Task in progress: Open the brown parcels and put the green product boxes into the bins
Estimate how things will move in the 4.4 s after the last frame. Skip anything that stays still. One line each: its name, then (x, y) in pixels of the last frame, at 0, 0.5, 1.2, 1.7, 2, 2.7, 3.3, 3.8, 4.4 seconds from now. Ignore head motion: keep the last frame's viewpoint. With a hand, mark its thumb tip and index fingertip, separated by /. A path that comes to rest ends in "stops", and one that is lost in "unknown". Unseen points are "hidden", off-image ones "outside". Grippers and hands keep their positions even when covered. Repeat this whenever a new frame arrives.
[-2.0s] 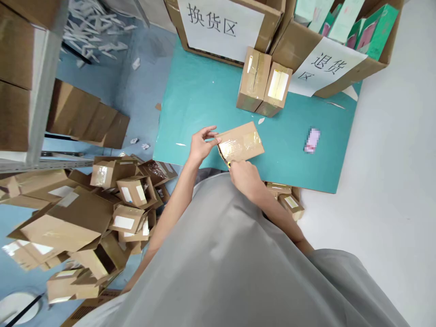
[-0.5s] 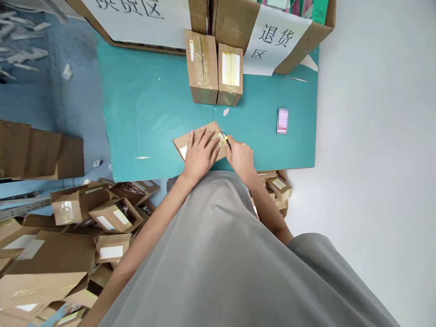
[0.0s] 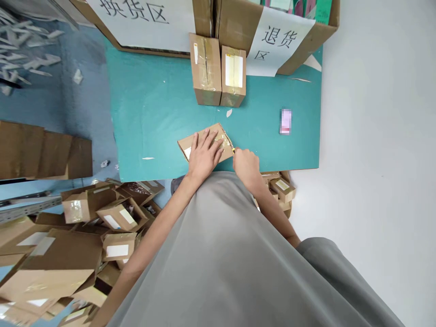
small brown cardboard parcel: (206, 145) (192, 155) (212, 151) (212, 150) (211, 150) (213, 152) (214, 153) (195, 154) (216, 146)
yellow and black utility knife: (234, 151) (240, 148) (243, 148) (202, 156) (197, 156) (203, 153) (253, 145) (237, 151) (243, 128)
left hand: (224, 149)/(225, 141) (191, 164)/(193, 149) (191, 160)/(187, 151) (189, 159)/(188, 153) (190, 159)/(188, 152) (192, 161)/(189, 153) (192, 159)/(190, 152) (160, 160)/(161, 154) (197, 157)/(193, 148)
right hand: (236, 153)/(233, 154) (236, 141)/(233, 144) (237, 140)/(238, 146) (204, 158)/(199, 155) (198, 157)/(196, 156) (207, 154)/(206, 155) (250, 148)/(248, 148) (226, 147)/(231, 151) (232, 133)/(237, 135)

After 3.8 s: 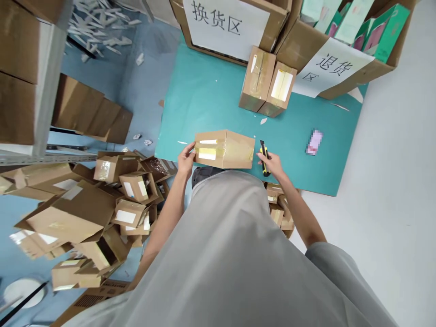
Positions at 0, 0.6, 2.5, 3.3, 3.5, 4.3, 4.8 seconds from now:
small brown cardboard parcel: (224, 150) (246, 148) (243, 150) (240, 147) stops
yellow and black utility knife: (264, 158) (277, 139) (230, 168) (232, 173) (267, 147) (263, 158) (263, 159)
left hand: (195, 147)/(195, 142) (224, 153)/(223, 144) (221, 146)/(219, 143) (221, 144)/(217, 141) (220, 143)/(217, 140) (250, 155)/(256, 147) (252, 155)/(256, 148)
right hand: (256, 152)/(258, 156) (266, 140)/(269, 143) (236, 175)/(232, 174) (237, 178)/(235, 176) (262, 152)/(259, 149) (262, 159)/(262, 150) (263, 160)/(264, 153)

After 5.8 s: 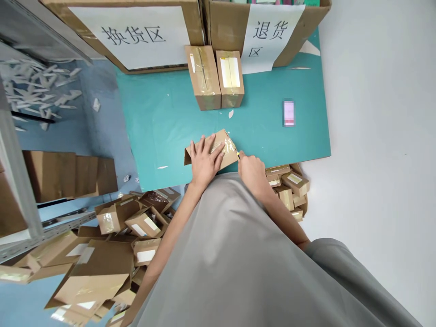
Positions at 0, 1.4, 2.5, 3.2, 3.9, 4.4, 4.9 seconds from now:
small brown cardboard parcel: (213, 150) (213, 148) (197, 165) (195, 148) (195, 147) (224, 140) (219, 147)
yellow and black utility knife: (239, 155) hidden (256, 147) stops
left hand: (224, 153)/(226, 143) (222, 151)/(223, 143) (163, 169)/(164, 168) (165, 145)/(167, 148) (167, 144)/(169, 146) (201, 131)/(204, 127) (192, 144)/(193, 144)

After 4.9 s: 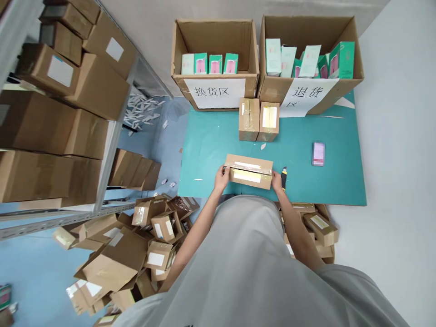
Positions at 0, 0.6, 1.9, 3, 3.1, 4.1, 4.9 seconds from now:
small brown cardboard parcel: (249, 172) (238, 173) (237, 178) stops
green product box with pink picture: hidden (237, 175) (237, 175) (239, 173) (239, 173) (234, 172) (224, 176)
left hand: (228, 166)/(229, 166) (218, 185)/(216, 180) (219, 180)/(219, 172) (229, 177)/(234, 169) (228, 176)/(233, 169) (216, 177)/(229, 162) (209, 182)/(195, 156)
right hand: (265, 168)/(262, 171) (258, 157)/(257, 160) (262, 175)/(259, 172) (245, 180)/(242, 167) (247, 180)/(242, 167) (240, 185)/(241, 163) (236, 193)/(237, 172)

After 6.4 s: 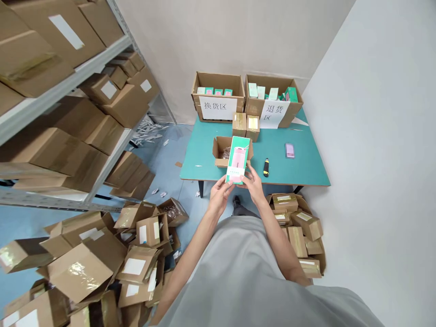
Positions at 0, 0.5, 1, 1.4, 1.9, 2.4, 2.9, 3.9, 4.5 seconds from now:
green product box with pink picture: (238, 160) (237, 141) (245, 124) (240, 119) (239, 118) (243, 121) (236, 122) stops
left hand: (232, 180)/(229, 175) (240, 163)/(229, 156) (240, 138)/(232, 139) (243, 133)/(230, 132) (237, 129)/(232, 131) (237, 130)/(231, 134) (240, 135)/(227, 135) (242, 137)/(230, 133) (240, 134)/(231, 134)
right hand: (239, 174)/(243, 161) (235, 151)/(243, 141) (246, 128)/(248, 125) (242, 126)/(245, 122) (241, 123)/(244, 120) (243, 124)/(248, 120) (239, 125)/(245, 119) (237, 129)/(243, 121) (239, 127)/(243, 122)

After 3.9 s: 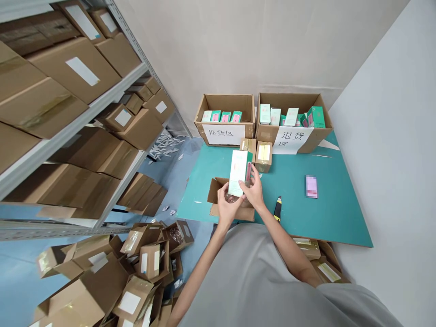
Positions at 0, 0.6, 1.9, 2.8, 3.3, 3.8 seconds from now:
green product box with pink picture: (240, 174) (240, 173) (244, 174) (241, 181) (239, 177) (232, 194)
left hand: (243, 194)/(230, 183) (241, 190)/(232, 183) (236, 189)/(229, 185) (228, 195)/(229, 193) (226, 188)/(230, 189) unknown
right hand: (239, 181)/(249, 164) (241, 179)/(248, 166) (247, 177)/(251, 167) (254, 170)/(255, 162) (245, 172)/(248, 163) (235, 214)/(239, 203)

